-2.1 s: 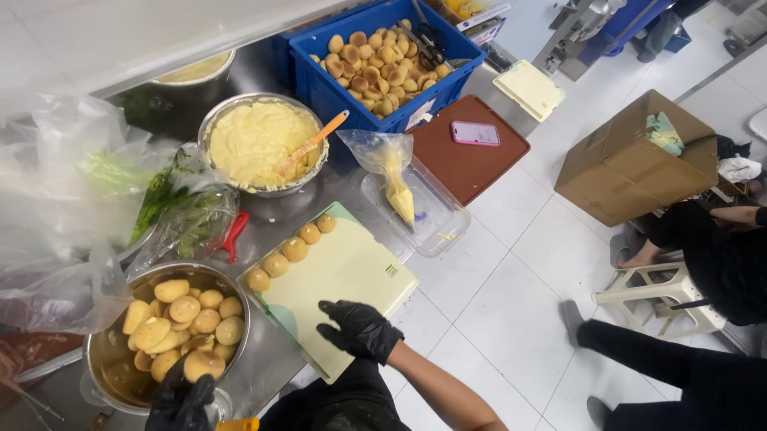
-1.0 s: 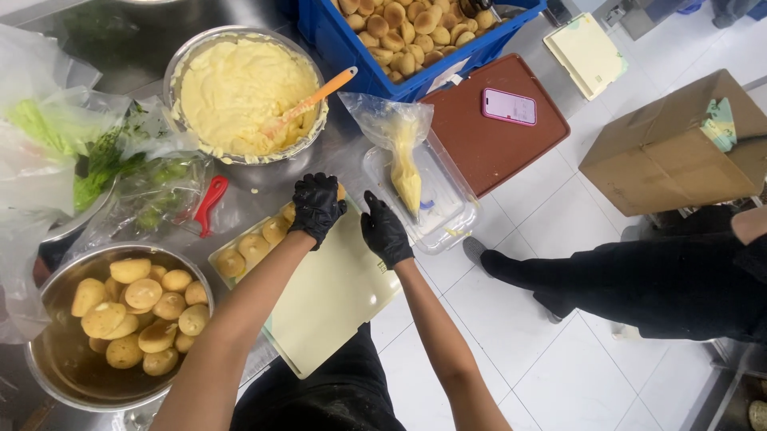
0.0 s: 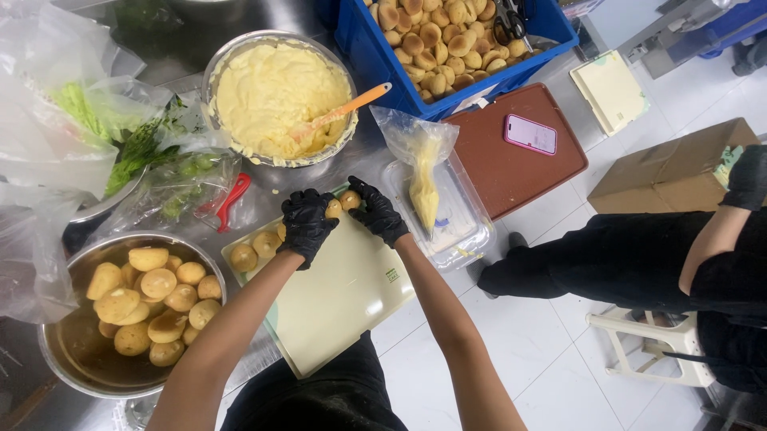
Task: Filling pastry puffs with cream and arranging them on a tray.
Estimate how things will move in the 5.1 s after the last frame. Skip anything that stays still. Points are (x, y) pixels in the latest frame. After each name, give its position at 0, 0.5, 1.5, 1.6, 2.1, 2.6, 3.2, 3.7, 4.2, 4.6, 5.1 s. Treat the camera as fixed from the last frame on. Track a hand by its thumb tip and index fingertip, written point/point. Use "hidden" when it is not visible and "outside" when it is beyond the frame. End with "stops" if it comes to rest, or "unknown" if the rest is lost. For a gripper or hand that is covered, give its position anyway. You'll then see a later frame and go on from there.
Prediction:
yellow-handled metal spatula: (179, 412) (179, 412) (179, 412) (179, 412) (179, 412) (177, 390) (184, 404) (191, 408) (191, 414) (197, 410) (197, 408)
round golden pastry puff: (332, 207) (333, 191) stops
small browned pastry puff: (350, 200) (354, 193) (356, 176) stops
round golden pastry puff: hidden hidden hidden hidden (162, 321) (142, 352) (121, 383) (132, 386) (137, 379) (141, 374) (142, 376)
left hand: (336, 223)/(332, 199) (322, 238)/(309, 202) (190, 253)/(171, 230) (186, 253)/(166, 229) (173, 335)/(155, 304) unknown
right hand: (351, 213)/(349, 178) (355, 209)/(367, 176) (360, 262)/(380, 232) (379, 239)/(407, 207) (237, 393)/(247, 337) (199, 404)/(199, 388) (215, 403)/(206, 381) (226, 412)/(211, 385) (223, 419)/(209, 389) (231, 415)/(217, 384) (232, 412)/(218, 383)

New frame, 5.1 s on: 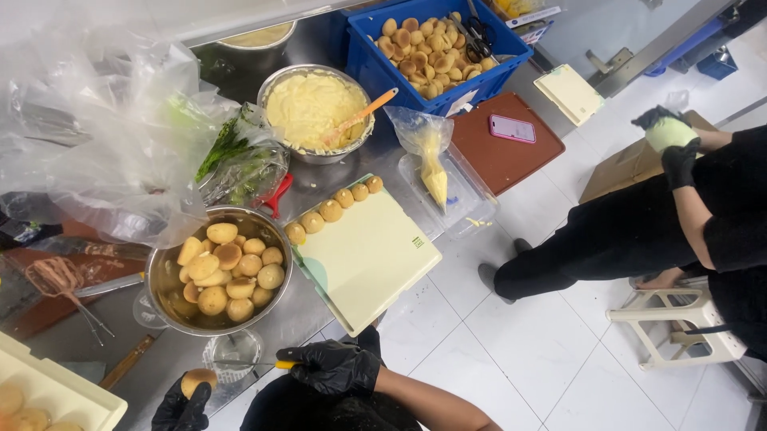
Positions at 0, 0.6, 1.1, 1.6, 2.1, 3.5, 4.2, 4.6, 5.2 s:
yellow-handled metal spatula: (271, 364) (273, 364) (273, 363) (270, 365) (255, 371) hidden hidden hidden (274, 369)
round golden pastry puff: (199, 382) (200, 382) (200, 381) (198, 382) (196, 379) hidden hidden hidden (295, 263)
left hand: (206, 391)/(196, 377) (206, 391)/(197, 377) (206, 388)/(198, 379) (204, 392)/(197, 381) (198, 391)/(190, 374) (329, 267)/(330, 253) (310, 250)/(306, 241) (312, 252)/(312, 237) (278, 264)/(264, 245)
right hand: (297, 374)/(281, 353) (298, 372)/(283, 353) (297, 372)/(282, 352) (295, 374)/(279, 354) (284, 386)/(260, 363) (288, 379)/(279, 358) (286, 376)/(274, 357) (290, 379)/(273, 360) (292, 384)/(277, 361)

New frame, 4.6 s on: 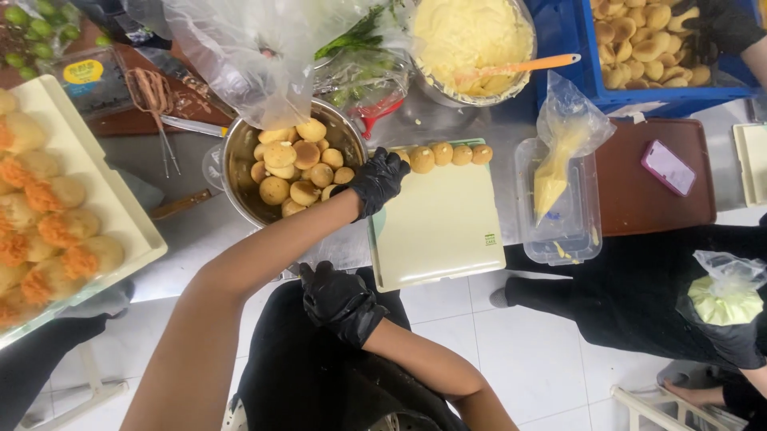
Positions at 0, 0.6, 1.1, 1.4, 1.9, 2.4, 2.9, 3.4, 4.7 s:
round golden pastry puff: hidden hidden (285, 162) (247, 200) (246, 250) (242, 252) (379, 221) hidden (400, 187)
left hand: (391, 183)/(399, 169) (356, 180)/(353, 154) (295, 172)/(275, 147) (247, 224)/(245, 189) (238, 267)/(243, 245) (234, 269)/(238, 241) (373, 246)/(377, 199) (400, 195)/(406, 193) (385, 183)/(391, 168)
right hand: (310, 291)/(304, 266) (309, 295)/(307, 267) (313, 296)/(305, 266) (329, 299)/(317, 268) (332, 319)/(322, 293) (337, 310)/(326, 289) (293, 303)/(295, 292) (291, 301)/(290, 279) (401, 211)/(416, 184)

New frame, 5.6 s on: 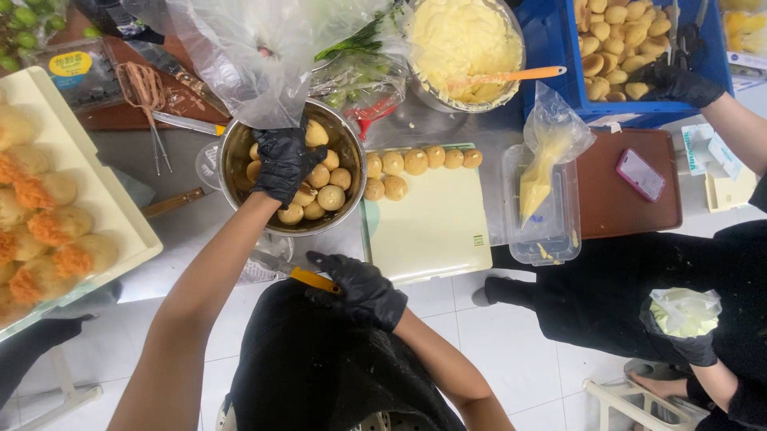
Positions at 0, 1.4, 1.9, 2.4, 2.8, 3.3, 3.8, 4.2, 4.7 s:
yellow-handled metal spatula: (291, 271) (292, 274) (309, 276) (302, 270) (296, 266) (290, 261) (280, 258) (282, 262) (284, 263)
round golden pastry puff: hidden (245, 251) (269, 230) (432, 192) (426, 186) (419, 179) stops
left hand: (332, 157)/(314, 119) (247, 265)/(245, 240) (273, 259)/(267, 209) (427, 199)/(437, 182) (423, 181)/(426, 171) (377, 172)/(377, 156) (287, 134)/(294, 124) (328, 170)/(335, 159) (323, 173)/(329, 157)
right hand: (320, 280)/(315, 251) (327, 312)/(302, 274) (318, 293)/(314, 269) (286, 296)/(283, 285) (295, 292)/(298, 285) (296, 289)/(295, 256) (293, 284)/(293, 252) (293, 285)/(294, 254) (298, 278)/(296, 250)

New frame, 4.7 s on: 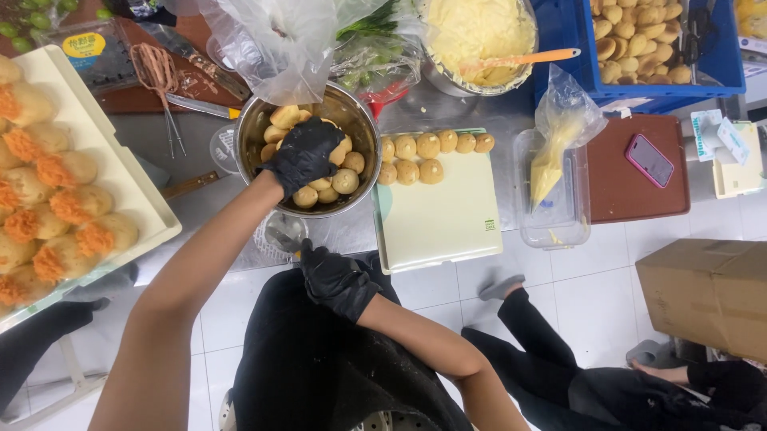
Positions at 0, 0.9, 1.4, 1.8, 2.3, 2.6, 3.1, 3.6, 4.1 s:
yellow-handled metal spatula: (298, 254) (299, 267) (308, 260) (308, 265) hidden hidden hidden (314, 259) (314, 259)
round golden pastry puff: (338, 151) (251, 240) (248, 238) (329, 216) (458, 183) (450, 178) (447, 180) (445, 183) (427, 207)
left hand: (335, 164)/(341, 147) (251, 246)/(258, 231) (249, 252)/(245, 228) (328, 240)/(326, 196) (450, 193)/(456, 175) (445, 189)/(450, 172) (438, 191)/(438, 182) (437, 191)/(438, 178) (415, 209)/(422, 198)
right hand: (312, 268)/(309, 240) (342, 309)/(328, 287) (341, 298)/(327, 267) (320, 283)/(313, 260) (297, 293)/(291, 283) (311, 291)/(301, 277) (314, 294)/(310, 283) (396, 285)/(388, 247) (430, 287)/(426, 260)

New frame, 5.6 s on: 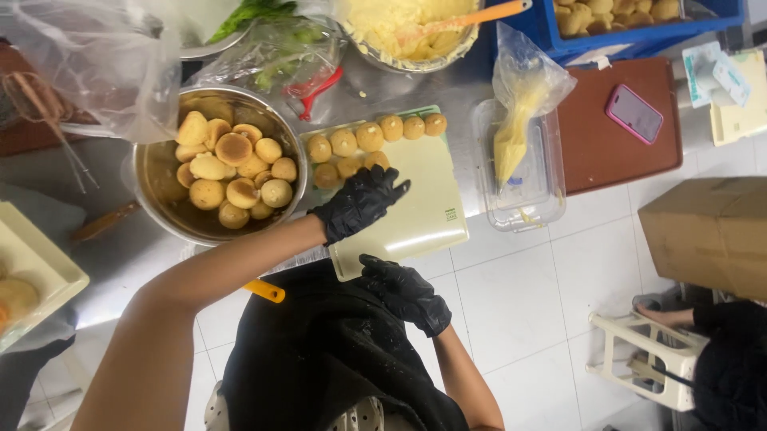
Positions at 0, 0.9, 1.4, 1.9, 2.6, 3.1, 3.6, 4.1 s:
yellow-handled metal spatula: (243, 281) (249, 271) (260, 276) (231, 295) (235, 278) (236, 268) stops
pastry puff with browned base: (234, 148) (226, 182) (172, 279) (181, 274) (241, 234) (409, 162) (404, 149) (402, 149)
left hand: (389, 197)/(401, 181) (238, 205)/(217, 149) (166, 288)/(180, 257) (195, 287)/(178, 258) (256, 263)/(247, 200) (401, 180)/(404, 155) (384, 139)/(393, 112) (388, 122)/(391, 116)
right hand: (373, 289)/(363, 260) (269, 289)/(257, 269) (295, 290)/(282, 273) (274, 319)/(251, 289) (247, 285)/(248, 273) (377, 278)/(373, 249) (413, 169)/(423, 141) (406, 168)/(415, 141)

